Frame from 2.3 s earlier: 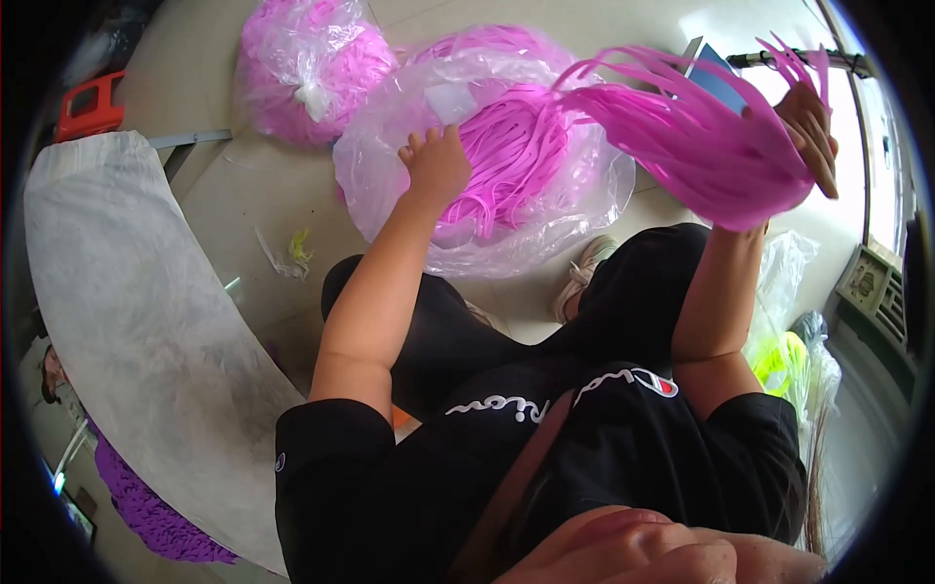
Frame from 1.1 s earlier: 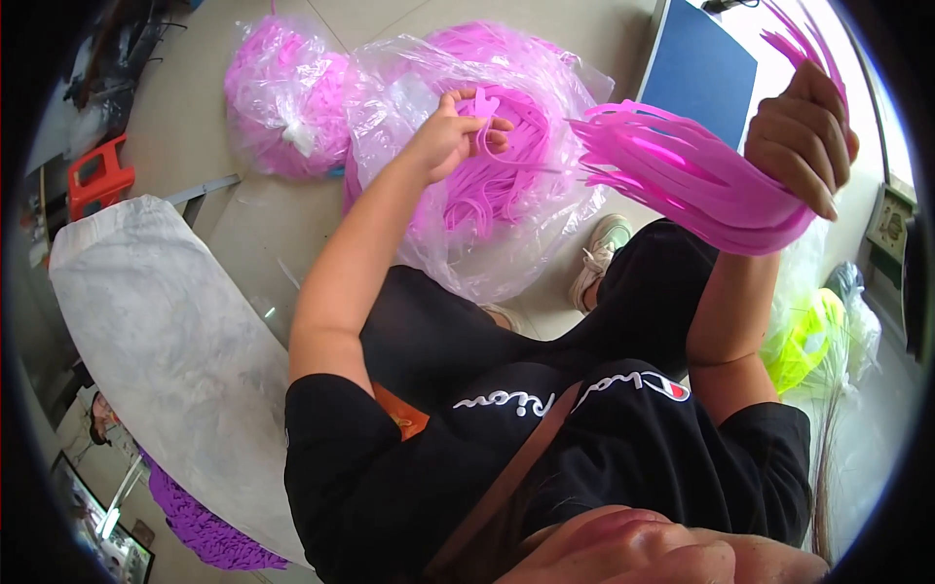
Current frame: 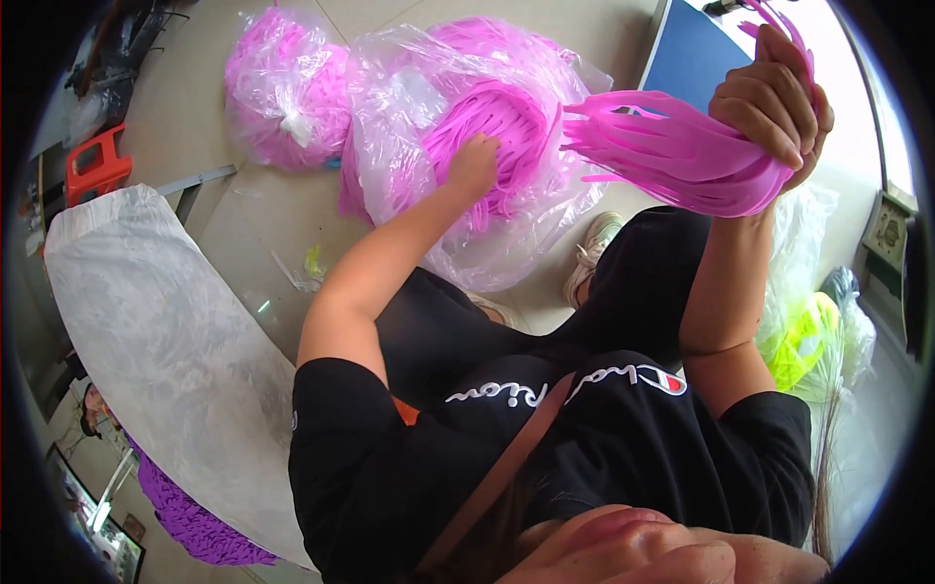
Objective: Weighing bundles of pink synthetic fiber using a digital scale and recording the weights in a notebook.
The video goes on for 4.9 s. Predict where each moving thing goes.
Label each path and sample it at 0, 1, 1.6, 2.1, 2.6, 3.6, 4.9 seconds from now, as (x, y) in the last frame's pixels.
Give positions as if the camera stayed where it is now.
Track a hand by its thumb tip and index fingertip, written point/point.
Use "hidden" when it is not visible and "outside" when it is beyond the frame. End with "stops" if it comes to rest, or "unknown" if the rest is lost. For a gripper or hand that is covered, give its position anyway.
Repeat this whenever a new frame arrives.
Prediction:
large bundle of pink fiber strips: (704, 161) (704, 149) (660, 78) (577, 43) (626, 46) (467, 332) (579, 51)
brown cloth: (764, 166) (764, 166) (764, 166) (764, 166) (764, 166) (764, 166) (678, 110)
left hand: (494, 155)/(495, 146) (489, 84)/(481, 88) (502, 33)/(540, 40) (511, 19)/outside (532, 128)/outside (358, 430)/(686, 428) (599, 69)/(600, 34)
right hand: (822, 93)/(808, 90) (808, 95)/(781, 52) (655, 19)/outside (523, 63)/(518, 45) (608, 16)/outside unknown

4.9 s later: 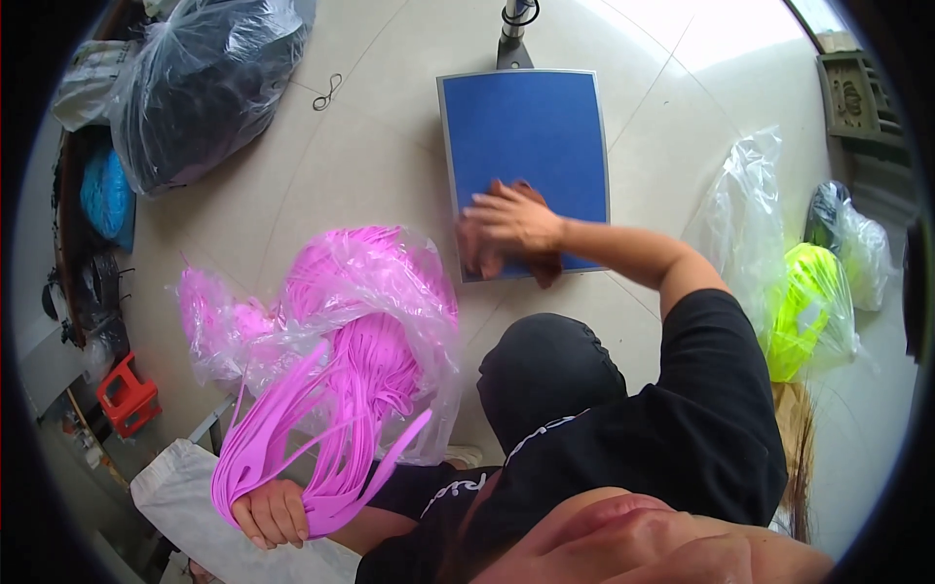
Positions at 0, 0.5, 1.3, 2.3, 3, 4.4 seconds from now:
large bundle of pink fiber strips: (285, 467) (284, 448) (325, 461) outside (554, 185) (570, 192)
brown cloth: (508, 234) (540, 238) (678, 221) stops
left hand: (271, 546)/(262, 537) (275, 521)/(258, 507) (338, 519)/(352, 491) (645, 571)/(685, 540) (545, 108)/(547, 107) (590, 143)/(560, 148)
right hand: (503, 233)/(488, 225) (544, 240)/(530, 230) (566, 315)/(566, 192) (556, 449)/(483, 407) (567, 173)/(539, 180) (631, 280)/(614, 287)

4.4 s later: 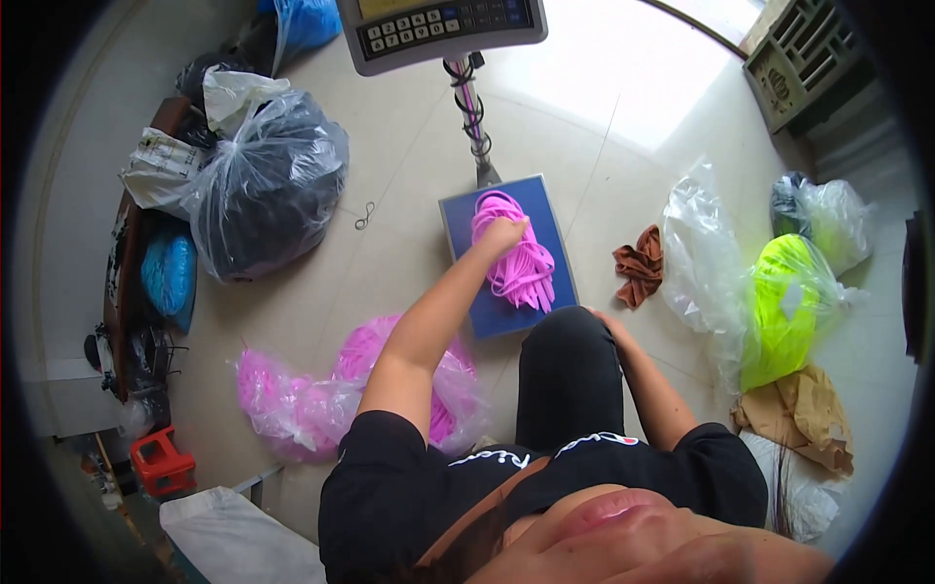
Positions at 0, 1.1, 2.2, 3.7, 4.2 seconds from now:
large bundle of pink fiber strips: (514, 251) (492, 264) (492, 264) (497, 238) (493, 237)
left hand: (530, 222)/(518, 232) (536, 413)/(533, 380) (427, 493)/(418, 477) (509, 242)/(500, 234) (504, 243)/(497, 231)
right hand: (589, 311)/(581, 321) (539, 334)/(554, 298) (474, 72)/(459, 9) (501, 234)/(511, 241) (495, 244)/(510, 238)

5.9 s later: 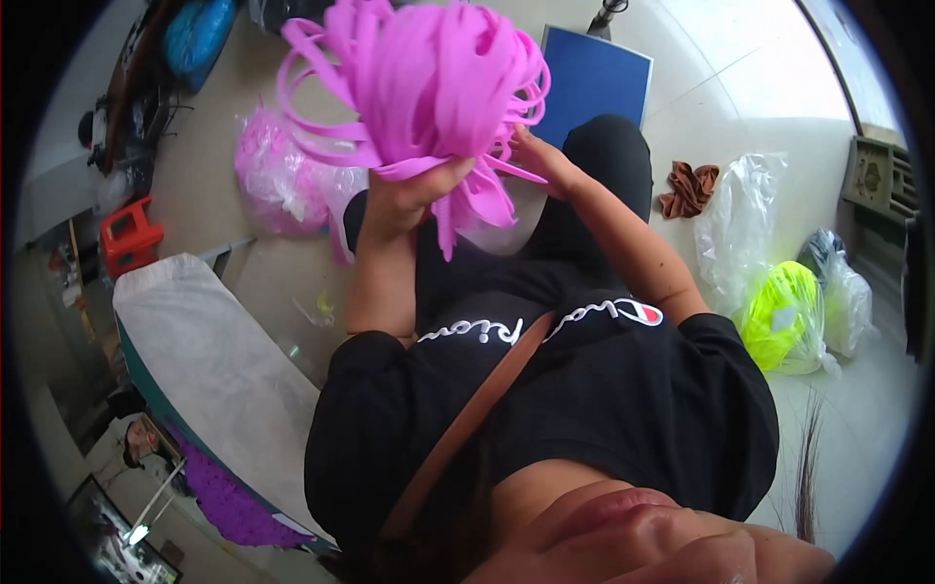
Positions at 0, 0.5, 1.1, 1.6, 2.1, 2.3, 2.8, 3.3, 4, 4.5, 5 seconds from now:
large bundle of pink fiber strips: (431, 99) (322, 161) (328, 208) (340, 270) (365, 296) (371, 290) (351, 247) (87, 391) (103, 449) (145, 398) (145, 398)
left hand: (470, 167)/(464, 133) (348, 208)/(316, 157) (368, 244)/(337, 201) (385, 299)/(330, 276) (370, 329)/(354, 300) (377, 312)/(358, 292) (390, 285)/(343, 272) (126, 463)/(103, 422) (102, 457)/(102, 453) (167, 415)/(173, 416) (159, 425)/(158, 423)
right hand: (523, 121)/(492, 128) (479, 162)/(465, 187) (393, 236)/(376, 221) (349, 280)/(335, 272) (371, 290)/(366, 277) (381, 296)/(374, 280) (372, 278)/(365, 262) (112, 446)/(107, 405) (106, 462)/(106, 452) (132, 367)/(131, 351) (138, 358)/(132, 356)

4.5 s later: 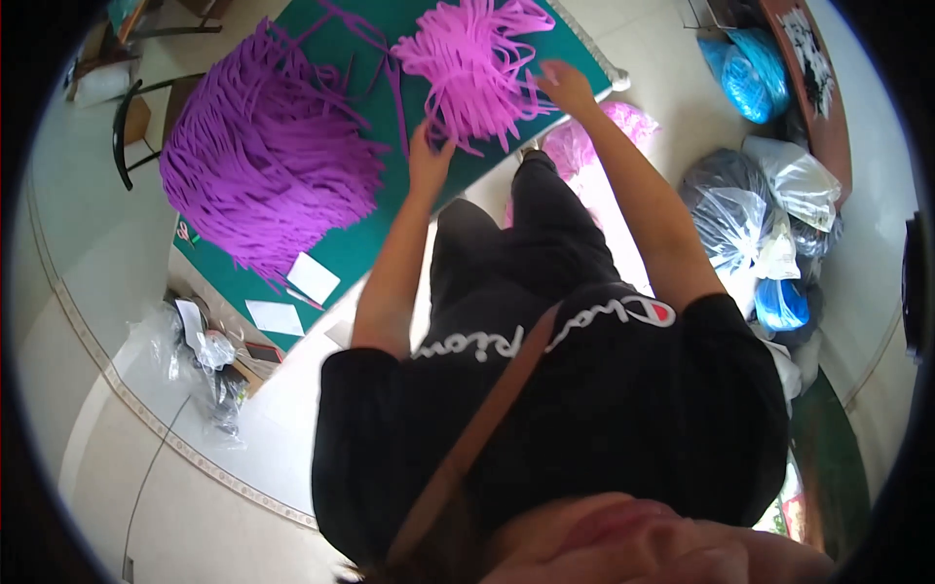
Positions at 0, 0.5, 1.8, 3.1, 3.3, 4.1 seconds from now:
small bunch of pink fiber strips: hidden hidden (371, 205) (279, 304) (277, 292) (391, 176)
left hand: (455, 141)/(433, 120) (449, 144)/(447, 132) (348, 240)/(356, 208) (242, 397)/(238, 375) (259, 323)/(251, 289) (378, 174)/(389, 147)
right hand: (532, 79)/(546, 66) (540, 101)/(544, 80) (446, 107)/(444, 104) (457, 147)/(439, 144) (453, 159)/(439, 157) (396, 155)/(398, 157)

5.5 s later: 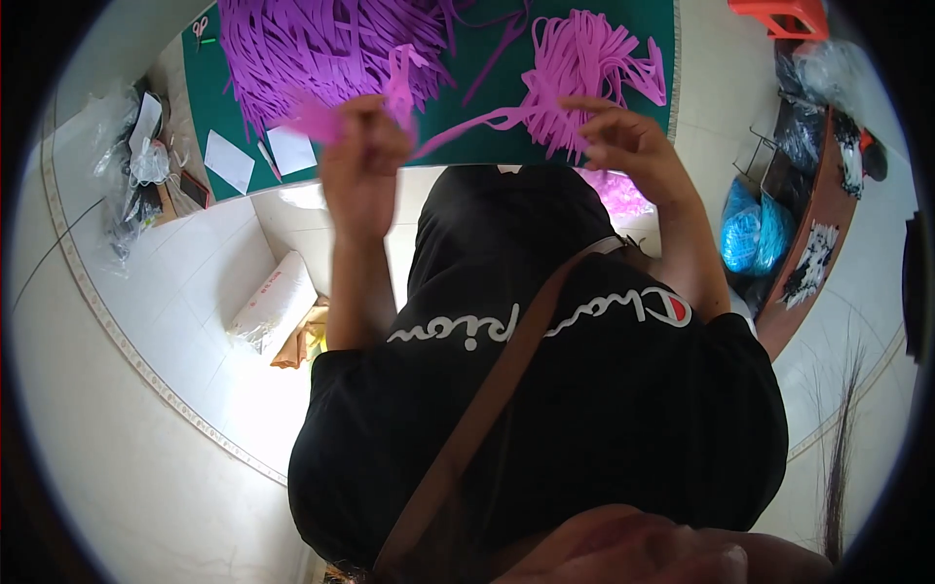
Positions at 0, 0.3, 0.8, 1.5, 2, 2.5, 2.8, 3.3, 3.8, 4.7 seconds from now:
small bunch of pink fiber strips: (365, 117) (467, 119) (498, 125) (415, 164) (520, 124) (538, 121) (558, 116) (513, 12) outside (285, 243)
left hand: (340, 123)/(379, 100) (478, 124)/(505, 99) (508, 120)/(538, 121) (329, 145)/(372, 143) (564, 135)/(566, 113) (582, 126)/(589, 105) (596, 122)/(601, 117) outside unknown
right hand: (599, 149)/(584, 127) (542, 160)/(521, 128) (584, 130)/(601, 135) (582, 107)/(601, 104) (643, 142)/(634, 118) (606, 133)/(600, 124) (609, 121)/(602, 110) (718, 74)/(707, 67) (705, 59)/(704, 48) (654, 79)/(662, 86)

